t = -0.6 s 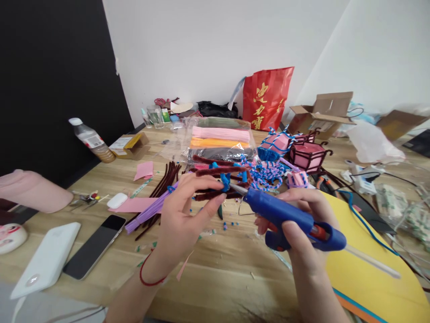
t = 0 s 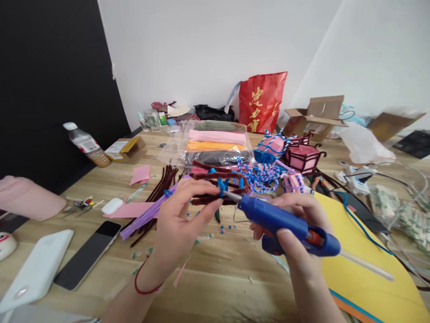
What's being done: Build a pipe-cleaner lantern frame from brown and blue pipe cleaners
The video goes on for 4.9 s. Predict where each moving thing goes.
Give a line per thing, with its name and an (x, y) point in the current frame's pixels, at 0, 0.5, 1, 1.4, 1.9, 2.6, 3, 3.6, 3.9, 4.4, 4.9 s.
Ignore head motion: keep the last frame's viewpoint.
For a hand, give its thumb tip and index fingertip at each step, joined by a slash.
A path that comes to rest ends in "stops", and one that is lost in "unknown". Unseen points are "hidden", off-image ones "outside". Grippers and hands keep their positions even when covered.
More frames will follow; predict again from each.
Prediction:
blue hot glue gun: (287, 226) (291, 223) (291, 224) (229, 235) (221, 217) (217, 255) (223, 256) stops
brown and blue pipe-cleaner lantern frame: (218, 186) (217, 184) (216, 183) (189, 163) (189, 164) (197, 168) (209, 180) (221, 187) stops
left hand: (219, 200)/(221, 194) (213, 198)/(215, 193) (214, 193)/(214, 190) (182, 173)/(177, 165) (182, 174)/(177, 166) (189, 178)/(185, 171) (200, 190)/(198, 183) (220, 198)/(221, 191) (219, 201)/(220, 192) (220, 199)/(218, 193) (222, 197)/(219, 195)
right hand: (270, 231)/(276, 208) (271, 226)/(277, 207) (277, 236)/(280, 209) (232, 248)/(208, 227) (217, 223)/(208, 208) (223, 278)/(202, 250) (254, 227)/(241, 212) (236, 194)/(229, 192) (241, 196)/(231, 196) (244, 196)/(236, 197) (244, 196)/(238, 196)

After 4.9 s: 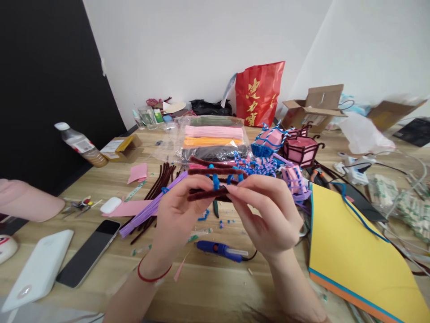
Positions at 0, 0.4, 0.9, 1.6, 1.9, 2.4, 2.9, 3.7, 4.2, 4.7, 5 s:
brown and blue pipe-cleaner lantern frame: (216, 181) (217, 183) (217, 184) (222, 185) (220, 188) (219, 189) (220, 190) (221, 193) (221, 193) (223, 185) (219, 186)
left hand: (214, 192)/(211, 190) (214, 194)/(214, 190) (206, 195)/(208, 192) (199, 200)/(210, 193) (205, 216)/(212, 200) (210, 210)/(210, 206) (210, 209)/(210, 205) (213, 216)/(213, 198) (212, 214)/(211, 197) (158, 185)/(151, 188) (159, 182)/(157, 181)
right hand: (236, 190)/(228, 191) (236, 194)/(227, 195) (235, 193)/(234, 185) (221, 210)/(229, 178) (225, 211)/(234, 182) (220, 222)/(237, 180) (226, 212)/(234, 187) (232, 211)/(235, 190) (230, 210)/(235, 190) (237, 195)/(241, 171) (241, 186)/(232, 171)

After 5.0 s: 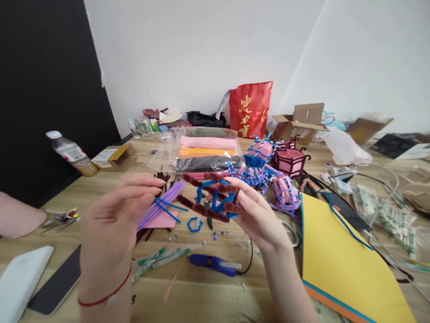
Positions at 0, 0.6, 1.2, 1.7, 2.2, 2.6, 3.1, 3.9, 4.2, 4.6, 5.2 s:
brown and blue pipe-cleaner lantern frame: (213, 197) (214, 202) (210, 203) (209, 209) (206, 204) (208, 211) (210, 213) (209, 203) (209, 202) (208, 202) (211, 199)
left hand: (155, 194)/(154, 193) (155, 222)/(144, 221) (172, 240)/(153, 247) (193, 228)/(206, 213) (203, 223)/(203, 212) (213, 232)/(210, 216) (208, 230)/(216, 229) (202, 212)/(204, 205) (204, 210)/(206, 207) (196, 205)/(199, 203) (203, 210)/(199, 201)
right hand: (234, 197)/(225, 183) (236, 192)/(221, 181) (228, 226)/(227, 182) (215, 239)/(224, 185) (220, 218)/(223, 186) (217, 218)/(219, 205) (218, 218)/(222, 207) (222, 222)/(232, 192) (217, 223)/(226, 197) (215, 225)/(225, 195) (223, 214)/(231, 185)

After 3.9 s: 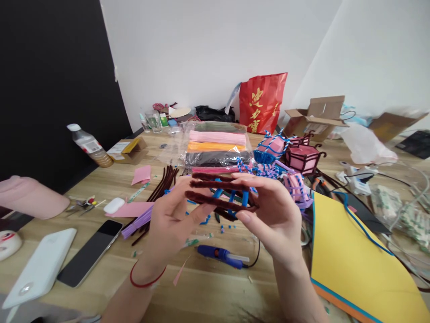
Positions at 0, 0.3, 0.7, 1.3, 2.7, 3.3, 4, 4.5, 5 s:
left hand: (214, 203)/(217, 196) (216, 201)/(218, 198) (208, 196)/(211, 194) (215, 201)/(211, 192) (222, 214)/(228, 204) (219, 208)/(222, 204) (216, 203)/(217, 205) (214, 205)/(213, 204) (214, 207)/(218, 200)
right hand: (235, 213)/(246, 185) (229, 214)/(241, 189) (226, 217)/(239, 187) (235, 206)/(246, 177) (240, 214)/(230, 215) (233, 211)/(219, 211) (231, 209)/(223, 199) (236, 207)/(228, 210) (238, 206)/(231, 207)

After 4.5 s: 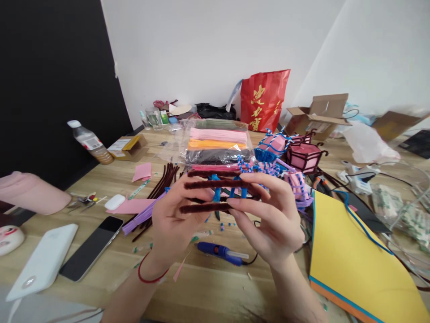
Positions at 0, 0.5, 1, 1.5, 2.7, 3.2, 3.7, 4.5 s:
blue hot glue gun: (220, 252) (220, 252) (220, 252) (220, 252) (218, 247) (271, 223) stops
brown and blue pipe-cleaner lantern frame: (222, 191) (225, 190) (230, 190) (224, 192) (200, 175) (202, 176) (209, 180) (210, 182)
left hand: (214, 202)/(213, 201) (215, 205)/(218, 197) (217, 205)/(224, 204) (207, 195)/(213, 193) (181, 174)/(186, 172) (192, 181)/(200, 178) (201, 186)/(209, 185) (203, 188)/(210, 190)
right hand: (237, 204)/(228, 207) (239, 204)/(232, 205) (243, 201)/(240, 198) (236, 205)/(230, 204) (216, 257)/(205, 246) (281, 232)/(259, 203) (275, 236)/(259, 208) (278, 230)/(262, 207)

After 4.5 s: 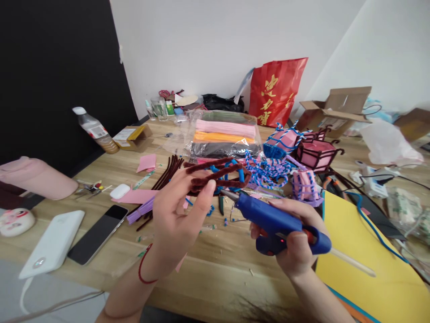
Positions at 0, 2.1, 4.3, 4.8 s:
blue hot glue gun: (279, 223) hidden (280, 230) (267, 227)

